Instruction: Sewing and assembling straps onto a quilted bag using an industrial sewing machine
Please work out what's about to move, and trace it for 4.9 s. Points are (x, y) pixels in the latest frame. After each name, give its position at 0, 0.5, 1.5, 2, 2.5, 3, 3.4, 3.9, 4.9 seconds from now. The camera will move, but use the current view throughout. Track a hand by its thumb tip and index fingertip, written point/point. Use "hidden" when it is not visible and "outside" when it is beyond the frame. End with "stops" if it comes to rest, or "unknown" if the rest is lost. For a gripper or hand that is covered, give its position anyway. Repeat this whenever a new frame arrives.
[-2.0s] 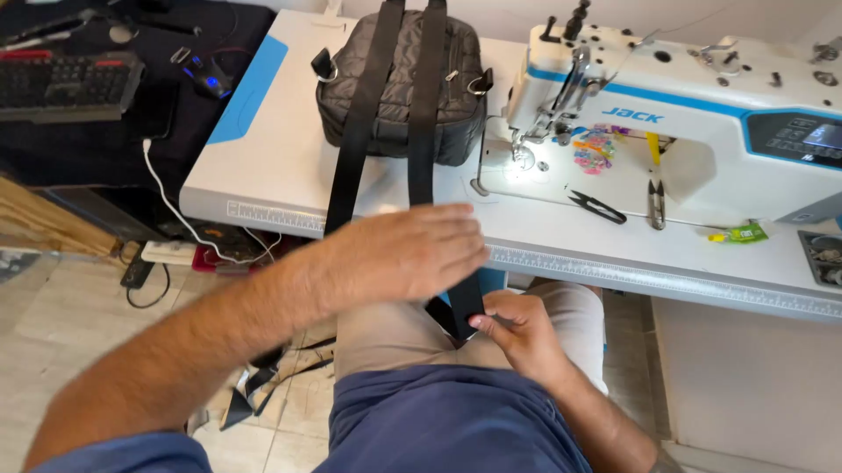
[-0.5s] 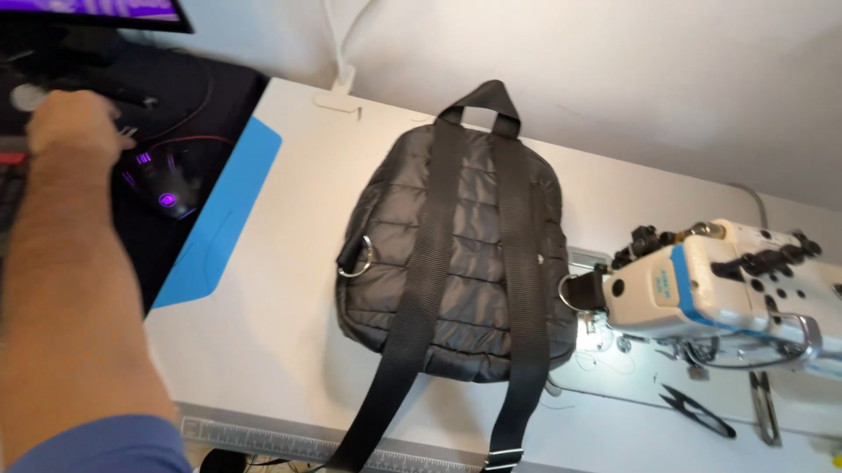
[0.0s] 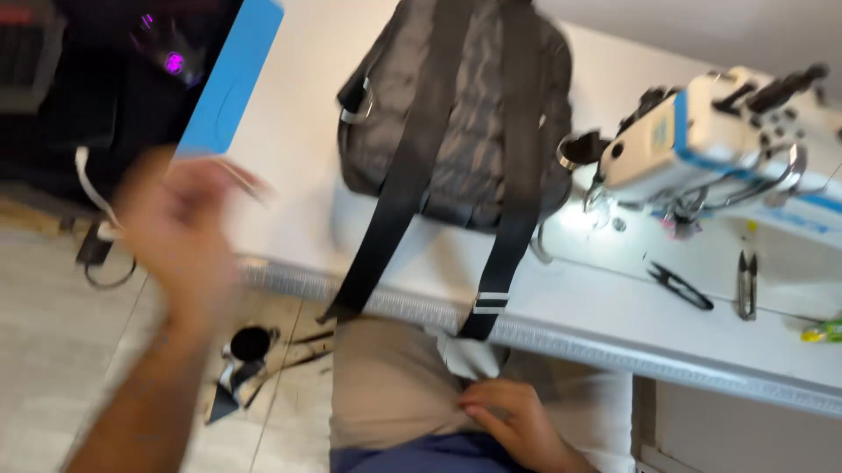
metal strap slider buckle: (243, 180) outside outside outside hidden outside outside outside outside
left hand: (225, 184)/(230, 182) (376, 403)/(365, 395) (345, 349)/(340, 339) outside/(415, 459) outside outside outside/(462, 440) (445, 464)/(465, 434) outside
right hand: (468, 414)/(461, 407) (382, 429)/(382, 414) (428, 423)/(430, 414) outside outside outside outside outside outside

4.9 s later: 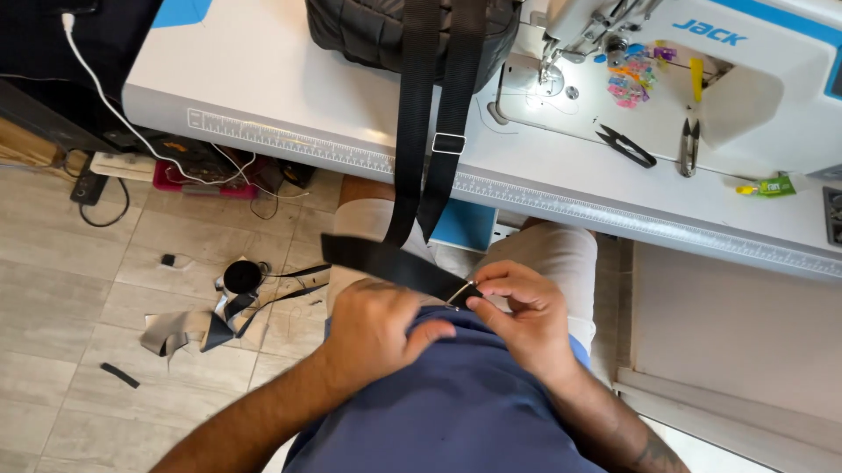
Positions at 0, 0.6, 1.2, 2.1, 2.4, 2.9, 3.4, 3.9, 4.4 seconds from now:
metal strap slider buckle: (462, 293) hidden hidden (535, 285) (535, 304) (525, 321) (520, 326) (512, 341) hidden
left hand: (451, 322)/(415, 327) (514, 323)/(520, 314) (509, 309)/(517, 303) (502, 308)/(510, 296) (509, 315)/(510, 312) (511, 327)/(517, 302) (503, 322)/(501, 311) (500, 332)/(520, 310) (321, 223)/(423, 184)
right hand: (467, 301)/(476, 297) (504, 324)/(509, 316) (511, 324)/(517, 309) (517, 317)/(507, 323) (502, 318)/(501, 322) (512, 315)/(520, 307) (517, 313)/(503, 297) (511, 316)/(510, 298) (535, 290)/(529, 269)

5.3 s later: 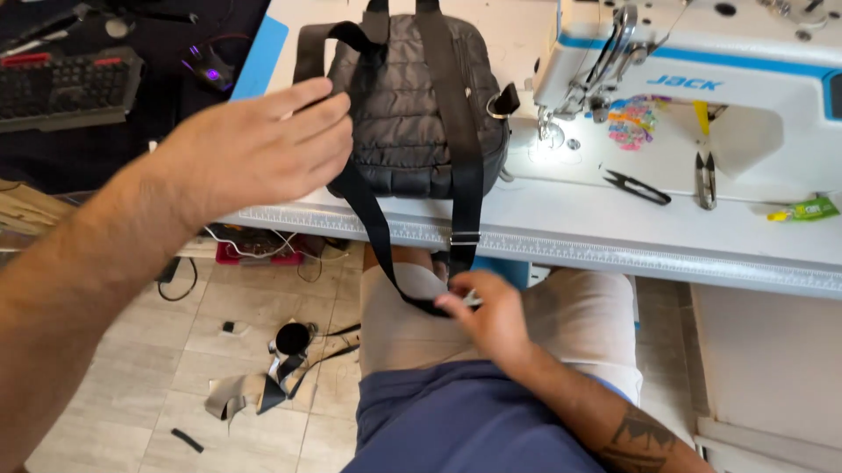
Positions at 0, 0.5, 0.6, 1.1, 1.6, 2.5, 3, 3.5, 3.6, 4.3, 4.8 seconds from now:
black quilted backpack with straps: (414, 102) (414, 102) (414, 102) (371, 104) (373, 105) (371, 112) (379, 105) (381, 108) (380, 107) (389, 111) (388, 110)
metal strap slider buckle: (464, 238) (443, 245) (445, 256) (363, 317) (318, 234) hidden hidden hidden hidden hidden hidden
left hand: (289, 138)/(347, 143) (397, 207)/(422, 187) (391, 184)/(412, 166) (400, 231)/(399, 193) (367, 184)/(347, 116) (392, 195)/(375, 165) (432, 145)/(436, 155) (416, 161)/(417, 155) (420, 160)/(425, 154) (418, 169)/(429, 173) (414, 175)/(432, 166)
right hand: (436, 305)/(451, 288) (449, 265)/(454, 263) (450, 277)/(455, 277) (438, 380)/(414, 366) (525, 352)/(530, 344) (651, 309)/(646, 271) (523, 263)/(539, 217) (477, 217)/(464, 227) (463, 206)/(453, 214) (440, 201)/(436, 214) (438, 193)/(431, 204)

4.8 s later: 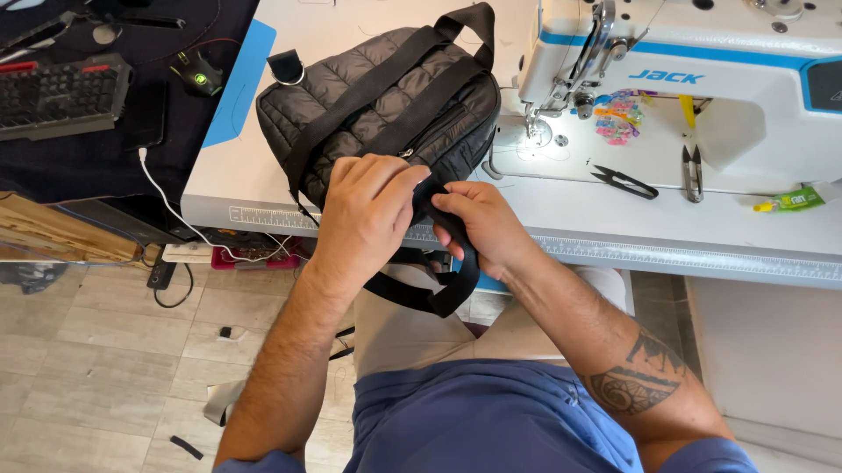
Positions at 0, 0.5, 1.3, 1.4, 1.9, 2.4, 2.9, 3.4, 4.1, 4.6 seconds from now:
black quilted backpack with straps: (379, 118) (380, 117) (382, 118) (380, 120) (377, 128) (352, 151) (354, 150) (344, 153) (348, 148) (353, 145)
metal strap slider buckle: hidden hidden hidden hidden hidden hidden hidden (329, 246) (308, 246) (312, 250)
left hand: (406, 183)/(425, 174) (402, 190)/(420, 176) (422, 176)/(428, 168) (415, 178)/(420, 162) (366, 129)/(385, 128) (344, 196)/(312, 155) (327, 277)/(320, 252) (303, 239)/(330, 228) (298, 234)/(317, 234) (312, 236)/(322, 244)
right hand: (432, 199)/(425, 210) (431, 195)/(427, 209) (429, 178)/(436, 198) (428, 180)/(434, 199) (431, 231)/(441, 235) (401, 158)/(398, 164) (333, 219)/(325, 219) (314, 204)/(296, 206) (311, 227)/(340, 233) (318, 246)/(339, 250)

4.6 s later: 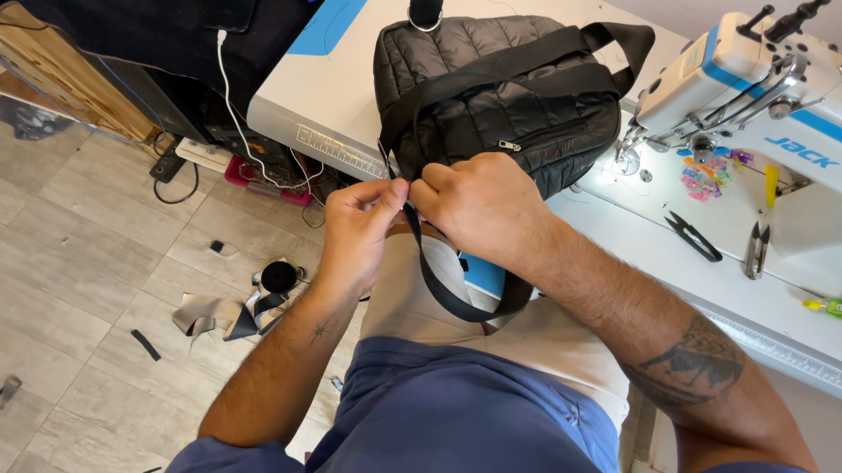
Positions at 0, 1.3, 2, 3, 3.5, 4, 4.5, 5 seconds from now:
black quilted backpack with straps: (497, 105) (503, 105) (508, 104) (521, 116) (510, 112) (558, 149) (618, 324) (595, 298)
metal strap slider buckle: (405, 197) (431, 207) (434, 209) (471, 210) (733, 26) (614, 264) (740, 458) (743, 226)
left hand: (406, 183)/(410, 194) (424, 198)/(431, 204) (441, 207)/(428, 192) (437, 208)/(462, 176) (501, 198)/(528, 169) (556, 238)/(579, 199) (616, 255)/(634, 243) (453, 124)/(520, 69)
right hand: (418, 195)/(438, 207) (423, 217)/(438, 214) (458, 219)/(456, 234) (497, 223)/(504, 221) (700, 89)/(682, 83) (652, 273)/(647, 281) outside/(769, 458) (822, 223)/(797, 199)

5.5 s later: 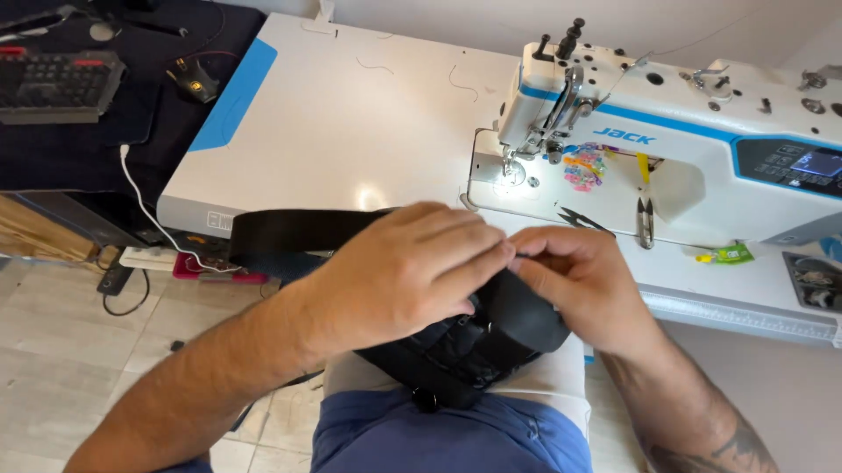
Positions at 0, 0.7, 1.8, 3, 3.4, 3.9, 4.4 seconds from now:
black quilted backpack with straps: (447, 328) (467, 304) (475, 309) (446, 291) (425, 287) (413, 287) (418, 297)
metal strap slider buckle: (507, 256) (508, 298) hidden hidden hidden (432, 332) (423, 288)
left hand: (477, 296)/(505, 246) (476, 307)/(486, 294) (416, 337)/(438, 325) (418, 361)/(422, 351) (422, 362)/(426, 358) (420, 351)/(425, 351) (418, 313)/(416, 294)
right hand: (509, 264)/(500, 257) (517, 299)/(516, 291) (494, 300)/(503, 300) (453, 352)/(441, 314) (437, 363)/(433, 340) (435, 336)/(444, 328) (440, 291)/(454, 279)

